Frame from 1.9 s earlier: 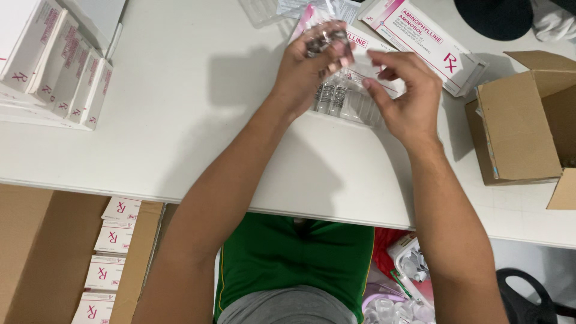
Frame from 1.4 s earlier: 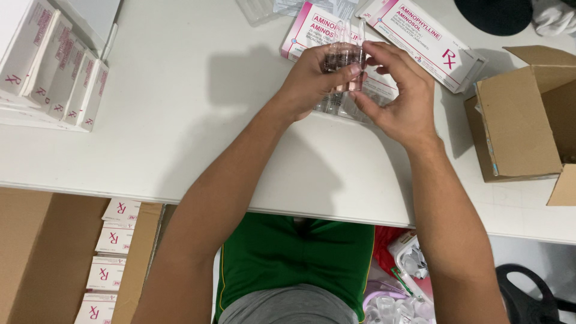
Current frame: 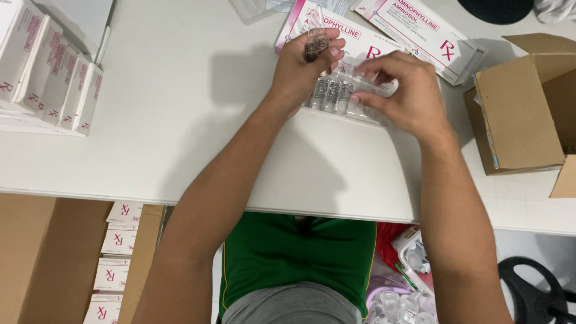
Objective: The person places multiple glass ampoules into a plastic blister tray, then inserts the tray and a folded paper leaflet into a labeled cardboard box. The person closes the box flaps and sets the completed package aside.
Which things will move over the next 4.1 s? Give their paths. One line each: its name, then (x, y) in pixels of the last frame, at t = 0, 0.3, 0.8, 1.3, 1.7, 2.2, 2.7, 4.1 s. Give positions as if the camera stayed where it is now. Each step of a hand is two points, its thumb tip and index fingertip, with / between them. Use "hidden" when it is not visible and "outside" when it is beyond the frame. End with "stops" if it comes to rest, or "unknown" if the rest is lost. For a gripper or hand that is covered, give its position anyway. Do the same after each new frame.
glass ampoule: (319, 42) (319, 42) (349, 61) (356, 62) (360, 66) (355, 133) (344, 150) (351, 94)
glass ampoule: (311, 50) (311, 51) (332, 61) (337, 60) (332, 66) (297, 45) (294, 55) (297, 46)
left hand: (335, 48)/(337, 34) (337, 49)/(338, 32) (360, 65)/(365, 33) (359, 68)/(364, 45) (359, 65)/(362, 35) (317, 55)/(304, 30) (306, 63)/(297, 48) (307, 60)/(295, 40)
right hand: (352, 101)/(359, 70) (347, 109)/(346, 95) (347, 93)/(361, 53) (354, 89)/(370, 45) (363, 94)/(378, 51) (364, 152)/(351, 117) (360, 170)/(339, 138) (353, 123)/(361, 85)

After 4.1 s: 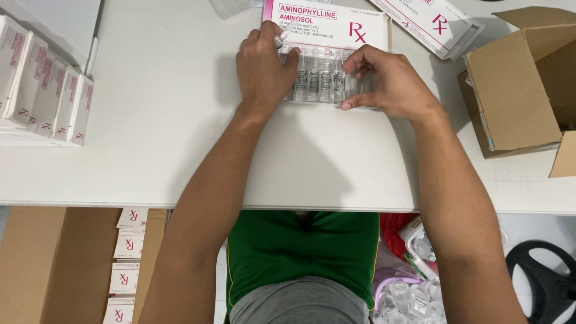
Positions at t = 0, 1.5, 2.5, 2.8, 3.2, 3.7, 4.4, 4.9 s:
clear plastic blister tray: (322, 76) (307, 74) (342, 71) (342, 74) (344, 75) stops
glass ampoule: (281, 38) (336, 55) (363, 69) (363, 79) (360, 81) (359, 81) (354, 81) (354, 81)
left hand: (292, 52)/(278, 32) (351, 66)/(348, 56) (352, 70)/(349, 49) (341, 78)/(330, 38) (341, 80)/(331, 39) (339, 84)/(328, 42) (346, 84)/(339, 42) (349, 82)/(341, 39)
right hand: (342, 112)/(347, 73) (337, 98)/(345, 51) (364, 94)/(369, 46) (361, 110)/(368, 65) (357, 113)/(357, 66) (361, 102)/(362, 64) (554, 89)/outside (528, 110)/(532, 88)

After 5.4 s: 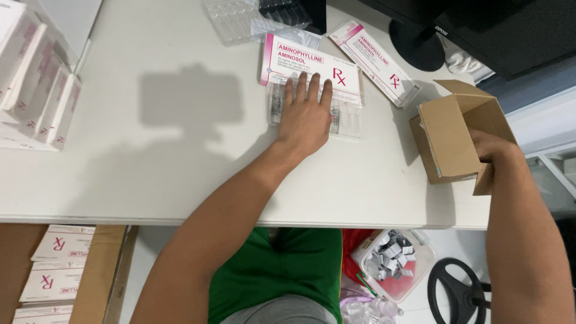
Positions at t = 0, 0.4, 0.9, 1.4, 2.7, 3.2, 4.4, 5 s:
glass ampoule: hidden hidden (502, 133) (389, 89) (353, 99) (356, 106) (334, 99) (334, 99)
glass ampoule: hidden hidden (491, 120) (381, 86) (330, 96) (320, 80) (323, 82) (332, 110)
left hand: (327, 118)/(326, 82) (330, 115)/(327, 79) (333, 114)/(329, 79) (335, 77)/(370, 91) (347, 99)/(349, 96) (319, 92)/(324, 78) (314, 104)/(319, 71) (330, 135)/(332, 88)
right hand: (441, 153)/(442, 134) (446, 141)/(461, 129) (513, 114)/(514, 103) (401, 81)/(411, 62) (345, 121)/(369, 85) (351, 125)/(360, 91) (338, 120)/(353, 79) (322, 135)/(343, 95)

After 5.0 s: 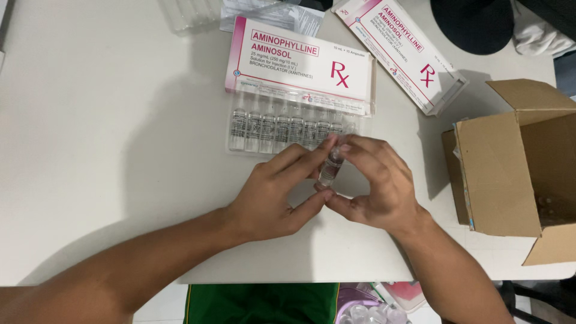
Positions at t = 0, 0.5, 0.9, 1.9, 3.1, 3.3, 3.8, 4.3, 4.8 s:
glass ampoule: (331, 167) (361, 127) (353, 131) (350, 134) (355, 139) stops
left hand: (328, 195)/(333, 133) (324, 195)/(326, 138) (324, 195)/(327, 138) (322, 196)/(326, 138) (337, 200)/(347, 162) (334, 197)/(343, 159) (335, 199)/(345, 164) (333, 198)/(343, 165) (333, 194)/(350, 171)
right hand: (319, 185)/(348, 150) (353, 148)/(368, 102) (347, 158)/(356, 116) (359, 143)/(357, 121) (505, 184)/(494, 164) (465, 196)/(459, 170) (467, 201)/(462, 179) (473, 204)/(466, 187) (560, 169)/(563, 153)

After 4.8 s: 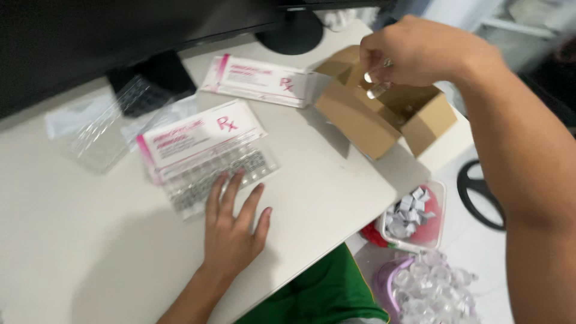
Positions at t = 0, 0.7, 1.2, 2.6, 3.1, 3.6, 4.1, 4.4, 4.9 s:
glass ampoule: (376, 72) (256, 180) (248, 185) (249, 193) (242, 190) (242, 188) (240, 194) (246, 190) (247, 191)
glass ampoule: (380, 87) (261, 182) (253, 201) (254, 200) (249, 194) (250, 193) (251, 197) (254, 197) (257, 198)
left hand: (268, 210)/(261, 187) (240, 189)/(258, 180) (234, 200)/(252, 188) (247, 206)/(252, 186) (235, 199)/(247, 182) (230, 197)/(249, 184) (213, 193)/(250, 185) (236, 199)/(254, 187) (244, 205)/(255, 188)
right hand: (379, 77)/(373, 66) (247, 196)/(238, 177) (249, 165)/(245, 150) (252, 173)/(244, 170) (254, 170)/(249, 164) (253, 168)/(246, 162) (255, 170)/(250, 164) (255, 167)/(249, 162) (253, 166)/(243, 157)

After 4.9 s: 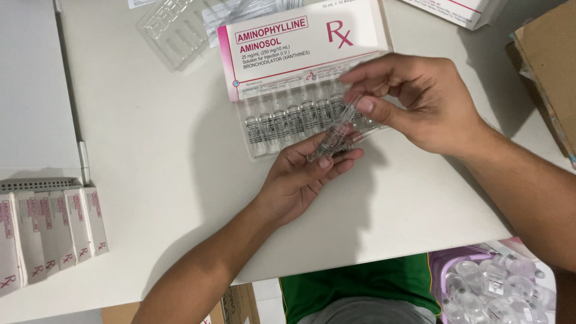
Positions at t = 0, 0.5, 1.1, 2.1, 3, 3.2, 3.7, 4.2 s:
folded paper leaflet: (252, 11) (252, 11) (252, 11) (252, 11) (252, 11) (252, 11) (252, 11) outside
glass ampoule: (337, 135) (394, 66) (385, 96) (383, 105) (383, 105) (383, 105) hidden hidden
glass ampoule: (346, 146) (338, 148) (337, 147) (368, 67) outside (447, 16) stops
left hand: (328, 157)/(346, 129) (335, 164)/(346, 128) (335, 160)/(348, 128) (321, 157)/(323, 131) (330, 155)/(331, 127) (313, 144)/(310, 127) (209, 65)/(189, 40) (195, 48)/(198, 19)
right hand: (364, 106)/(353, 85) (428, 7)/(430, 16) (390, 51)/(387, 44) (404, 67)/(402, 61) (433, 14)/outside (400, 28)/outside (335, 155)/(319, 78) (344, 162)/(322, 86)

